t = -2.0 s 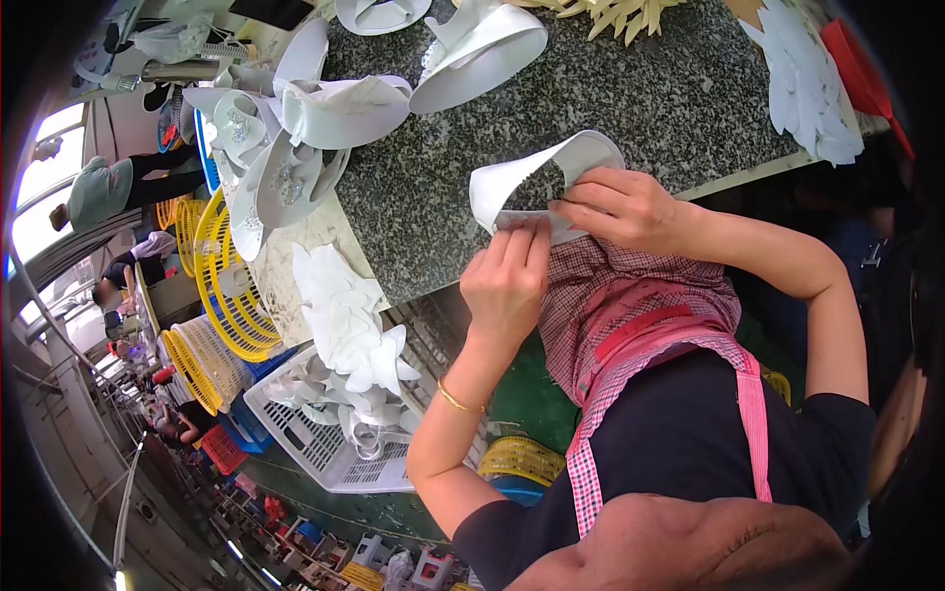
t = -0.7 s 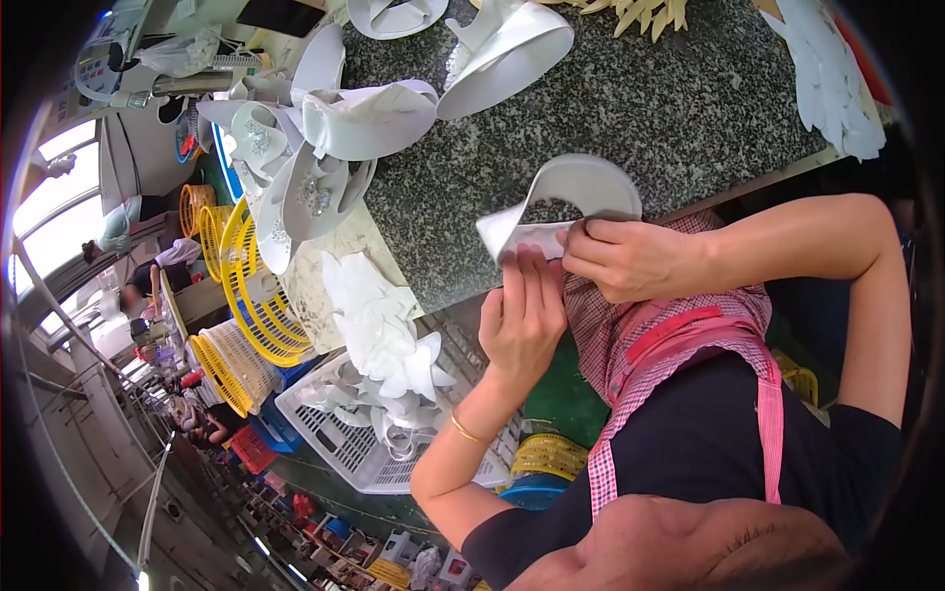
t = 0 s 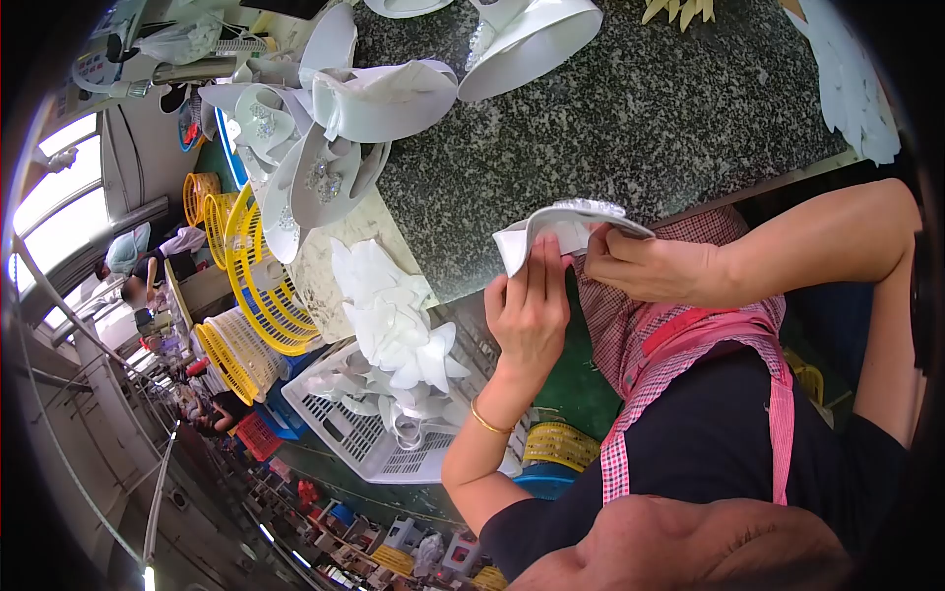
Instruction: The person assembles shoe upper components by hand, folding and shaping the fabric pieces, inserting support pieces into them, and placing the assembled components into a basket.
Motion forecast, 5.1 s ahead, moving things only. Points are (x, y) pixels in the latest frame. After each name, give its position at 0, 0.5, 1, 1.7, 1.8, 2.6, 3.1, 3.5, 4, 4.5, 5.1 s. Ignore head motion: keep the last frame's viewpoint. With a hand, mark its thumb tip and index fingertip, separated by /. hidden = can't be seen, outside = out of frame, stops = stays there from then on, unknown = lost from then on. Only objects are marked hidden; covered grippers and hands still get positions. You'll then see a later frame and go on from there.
white shoe upper with rhinestones: (569, 225) (506, 249) (528, 219) (547, 218) (543, 212) (553, 209) (533, 191) (531, 196) (561, 201) (558, 214) (544, 240)
left hand: (550, 262)/(548, 237) (512, 281)/(509, 252) (523, 284)/(515, 241) (539, 281)/(525, 245) (543, 279)/(528, 244) (541, 282)/(528, 236) (540, 258)/(527, 239) (544, 241)/(528, 237) (566, 258)/(558, 236) (567, 286)/(573, 274) (567, 293)/(568, 299)
right hand: (628, 266)/(604, 238) (581, 251)/(556, 238) (582, 249)/(540, 225) (587, 255)/(574, 240) (581, 251)/(566, 235) (584, 236)/(553, 224) (556, 223)/(542, 204) (562, 225)/(555, 208) (613, 235)/(600, 224) (612, 246)/(596, 233) (585, 269)/(581, 257)

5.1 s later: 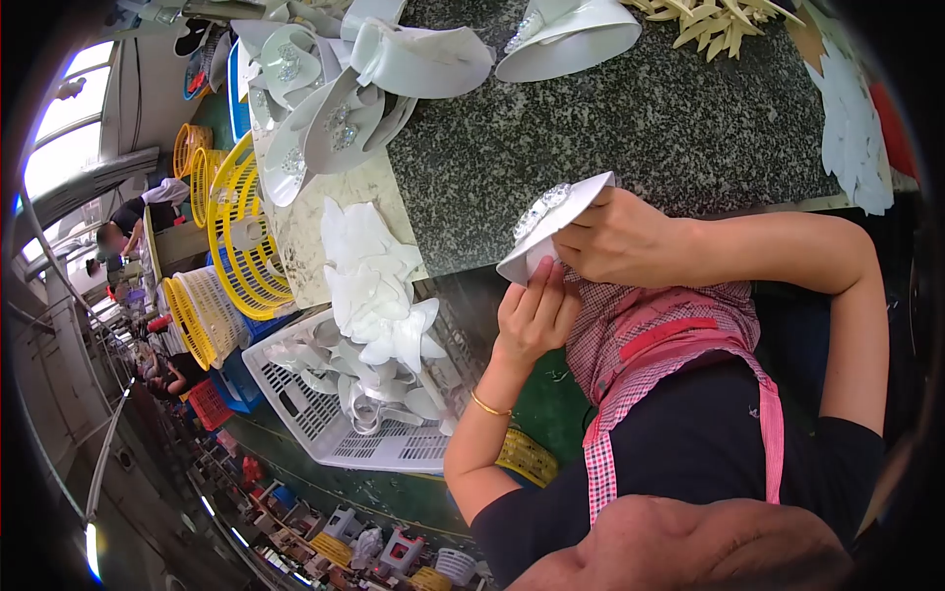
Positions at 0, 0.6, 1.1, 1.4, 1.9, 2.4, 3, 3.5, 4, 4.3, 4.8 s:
white shoe upper with rhinestones: (549, 225) (540, 224) (583, 219) (578, 207) (567, 203) (549, 200) (567, 217) (551, 213) (581, 219) (575, 218) (555, 225)
left hand: (562, 281)/(562, 287) (543, 284)/(540, 273) (551, 271)/(545, 244) (556, 265)/(554, 242) (549, 272)/(554, 259) (555, 248)/(550, 248) (566, 254)/(578, 231) (533, 237)/(534, 197) (526, 223)/(558, 187) (499, 243)/(534, 197) (540, 289)/(536, 259)
right hand: (587, 257)/(584, 246) (555, 259)/(548, 247) (606, 250)/(566, 232) (596, 242)/(571, 230) (601, 243)/(586, 228) (592, 239)/(570, 215) (667, 246)/(654, 243) (609, 204)/(599, 193) (595, 226)/(574, 216) (604, 225)/(598, 212) (615, 257)/(619, 243)

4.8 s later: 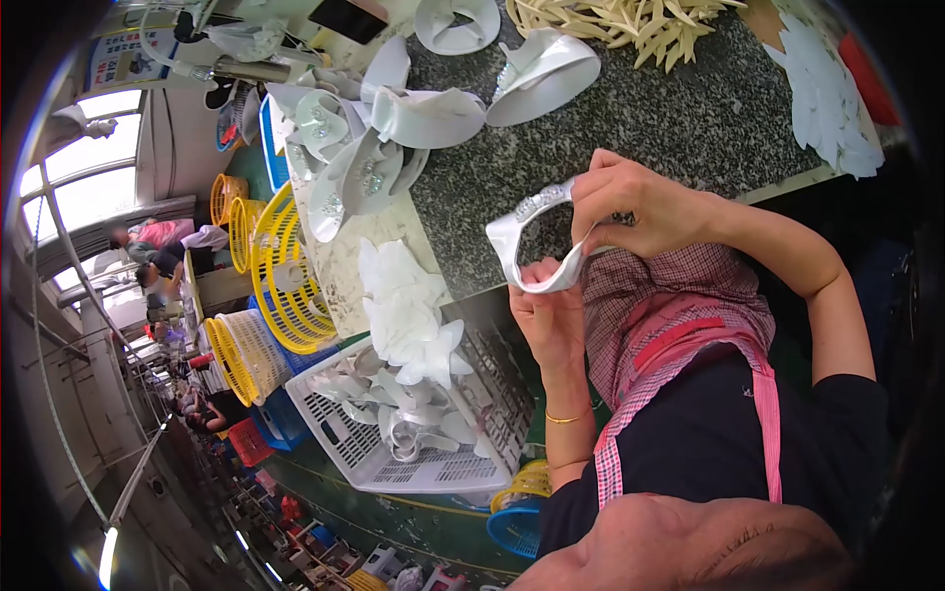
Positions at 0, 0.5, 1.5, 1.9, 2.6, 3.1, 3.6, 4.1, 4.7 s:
white shoe upper with rhinestones: (537, 236) (561, 236) (534, 210) (547, 210) (606, 182) (629, 168) (628, 179) (634, 208) (616, 211)
left hand: (532, 290)/(530, 268) (559, 297)/(540, 268) (511, 244)/(518, 211) (517, 262)/(537, 238) (553, 246)/(571, 229) (622, 229)/(602, 200) (627, 237)/(616, 234) (660, 263)/(644, 258) (623, 250)/(605, 239)
right hand: (589, 255)/(591, 243) (599, 288)/(594, 281) (589, 198)/(566, 194) (609, 214)/(572, 203) (655, 256)/(606, 205) (634, 203)/(613, 188) (634, 185)/(613, 183) (638, 166)/(614, 197) (626, 226)/(595, 206)

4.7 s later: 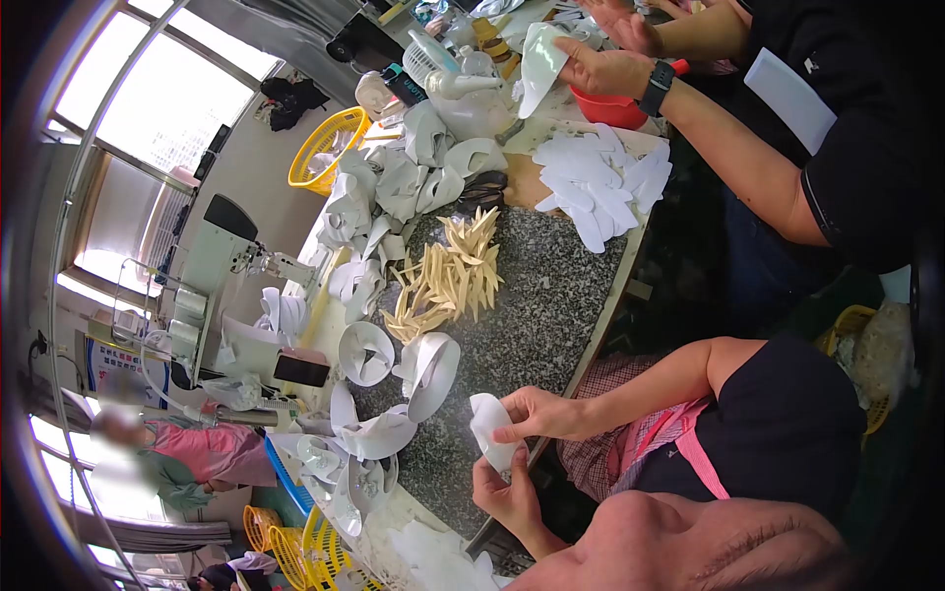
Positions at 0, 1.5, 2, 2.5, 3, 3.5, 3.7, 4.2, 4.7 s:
white shoe upper with rhinestones: (493, 431) (473, 421) (454, 426) (466, 425) (471, 428) (447, 454) (456, 451) (484, 436) (467, 443)
left hand: (518, 447)/(505, 449) (460, 453)/(464, 429) (461, 466)/(459, 453) (484, 454)/(471, 443) (468, 461)/(489, 447) (465, 458)/(454, 446) (464, 459)/(458, 447) (469, 448)/(472, 434) (481, 439)/(463, 440)
right hand: (493, 439)/(481, 438) (484, 384)/(473, 400) (489, 398)/(478, 413) (487, 411)/(481, 424) (488, 387)/(508, 405) (477, 432)/(458, 420) (481, 445)/(486, 434) (503, 434)/(512, 421) (508, 439)/(505, 425)

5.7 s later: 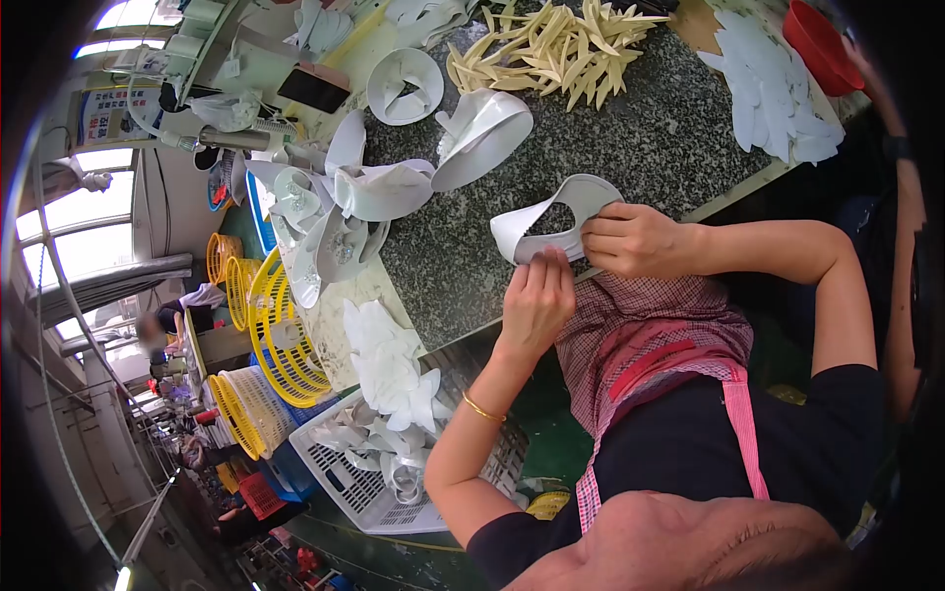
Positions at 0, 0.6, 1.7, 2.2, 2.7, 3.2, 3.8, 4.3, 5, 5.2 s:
white shoe upper with rhinestones: (555, 220) (545, 205) (558, 220) (553, 205) (551, 204) (569, 190) stops
left hand: (554, 276)/(555, 250) (557, 250)/(556, 248) (552, 299)/(554, 266) (542, 271)/(552, 249) (584, 253)/(570, 217) (597, 267)/(590, 222) (601, 253)/(588, 222) (600, 257)/(595, 239) (594, 245)/(588, 233) (578, 230)/(573, 218)
right hand: (612, 257)/(602, 247) (585, 241)/(579, 234) (622, 256)/(591, 239) (629, 201)/(618, 183) (610, 255)/(602, 242) (627, 244)/(610, 231) (637, 231)/(628, 222) (630, 233)/(626, 225) (614, 244)/(606, 220) (608, 235)/(599, 212)

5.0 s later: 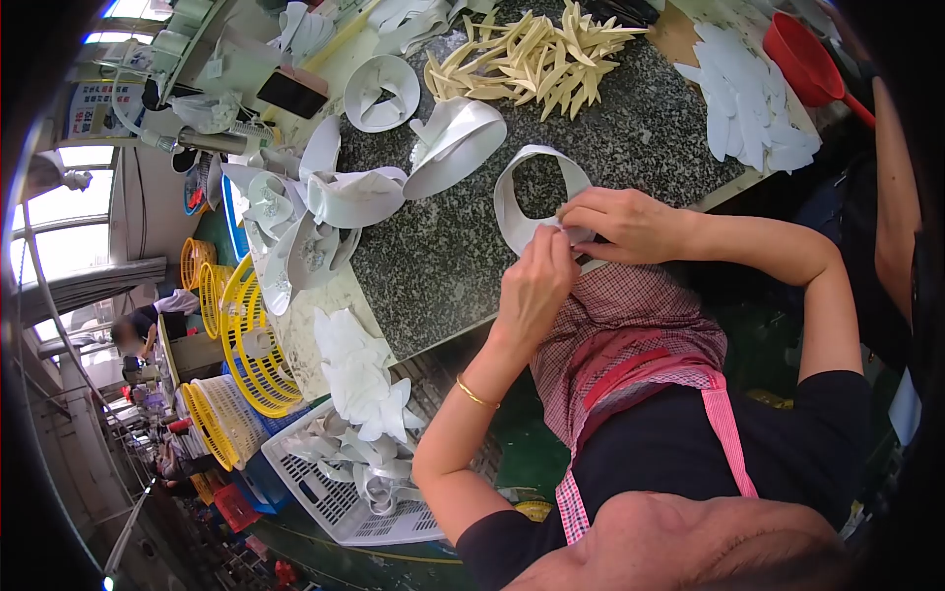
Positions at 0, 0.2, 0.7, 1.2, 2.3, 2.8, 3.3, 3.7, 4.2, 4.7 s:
white shoe upper with rhinestones: (540, 199) (539, 198) (550, 205) (556, 219) (526, 211) (486, 216) (517, 274) (454, 417) (359, 475) hidden
white shoe upper with loose lining: (453, 146) (453, 146) (453, 146) (453, 146) (453, 146) (453, 146) (453, 146) (453, 146) (453, 146) (464, 223)
left hand: (565, 254)/(559, 242) (549, 239)/(544, 226) (563, 256)/(563, 239) (561, 290)/(567, 266) (457, 218)/(494, 218) (435, 239)/(454, 204) (468, 292)/(483, 260) (441, 444)/(420, 399) (374, 475)/(352, 492) (473, 284)/(491, 234)
right hand: (584, 252)/(577, 229) (579, 243)/(570, 221) (594, 243)/(585, 235) (607, 273)/(586, 266) (515, 123)/(503, 158) (511, 191)/(509, 192) (513, 262)/(519, 276) (538, 423)/(509, 419) (522, 178)/(514, 156) (510, 239)/(511, 236)

